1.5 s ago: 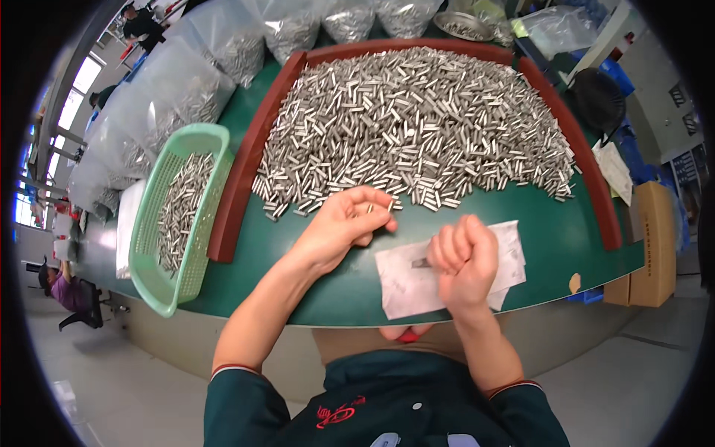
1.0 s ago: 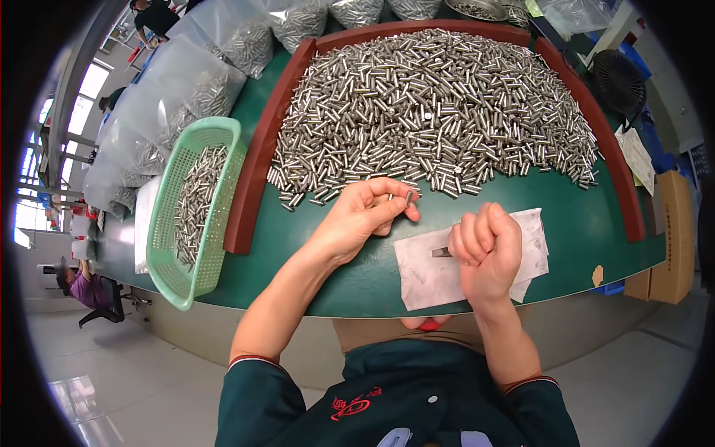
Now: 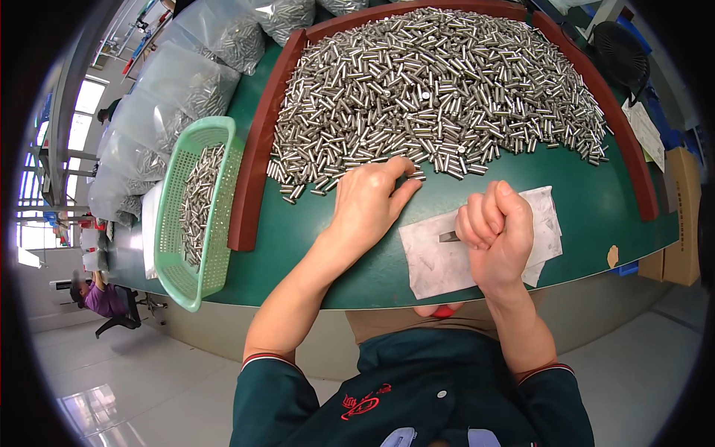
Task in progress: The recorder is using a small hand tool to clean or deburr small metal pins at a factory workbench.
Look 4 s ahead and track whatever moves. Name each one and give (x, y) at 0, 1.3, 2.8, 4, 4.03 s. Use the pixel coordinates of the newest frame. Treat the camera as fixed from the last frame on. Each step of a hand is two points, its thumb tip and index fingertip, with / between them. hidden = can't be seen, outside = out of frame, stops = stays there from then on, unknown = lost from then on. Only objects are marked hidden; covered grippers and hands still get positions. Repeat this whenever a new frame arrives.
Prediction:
small steel pin: hidden (419, 223) (418, 236) (403, 187) (402, 186)
left hand: (411, 185)/(405, 172) (410, 230)/(406, 223) (417, 243)/(410, 234) (395, 184)/(401, 194) (395, 182)/(400, 193)
right hand: (497, 184)/(498, 230) (494, 183)/(494, 229) (453, 199)/(454, 234) (496, 190)/(493, 235) (496, 190)/(493, 235)

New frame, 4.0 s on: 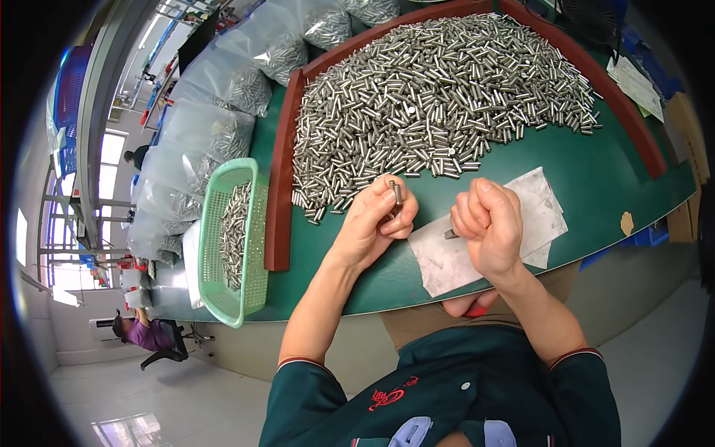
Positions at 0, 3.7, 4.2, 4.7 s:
small steel pin: hidden (425, 226) (388, 199) (384, 192)
left hand: (390, 192)/(399, 200) (418, 230)/(419, 220) (379, 196)/(378, 192) (380, 198)/(390, 190)

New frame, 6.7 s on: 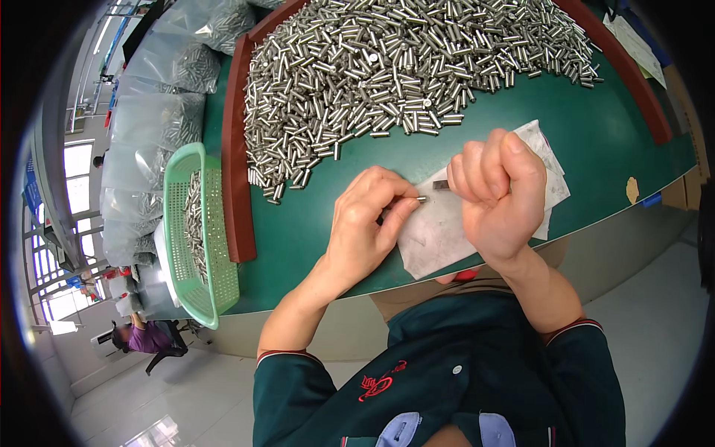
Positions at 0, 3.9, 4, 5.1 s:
small flat metal blade tool: (441, 184) (430, 212) (430, 212) hidden
left hand: (408, 205)/(406, 197) (318, 149)/(328, 151) (318, 149)/(329, 150) (234, 159)/(233, 144)
right hand: (509, 132)/(501, 189) (460, 140)/(477, 192) (460, 139)/(477, 191) unknown

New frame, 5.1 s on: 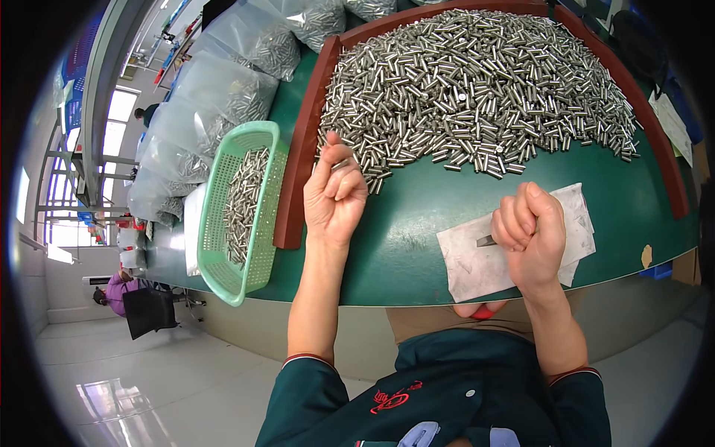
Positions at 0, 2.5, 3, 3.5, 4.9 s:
small steel pin: hidden (414, 175) (400, 165) (412, 175) (459, 239)
left hand: (314, 147)/(319, 133) (412, 181)/(413, 173) (397, 170)/(404, 173) (403, 172)/(421, 176) (452, 246)/(448, 239)

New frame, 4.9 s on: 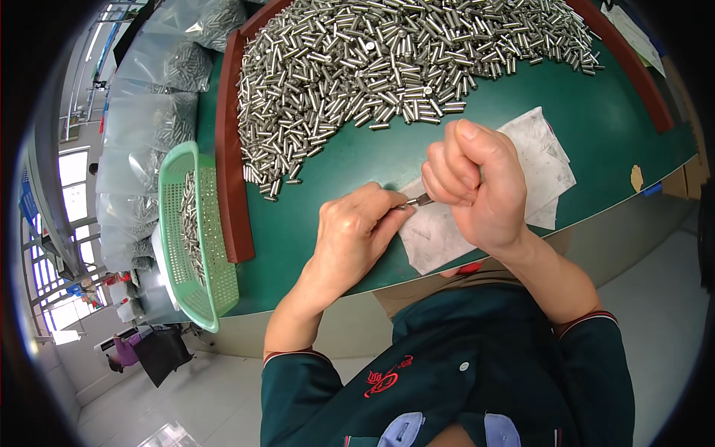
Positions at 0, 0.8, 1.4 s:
small steel pin: (409, 203) (405, 203) (339, 164)
left hand: (403, 214)/(397, 206) (403, 212)/(395, 206) (327, 159)/(344, 168)

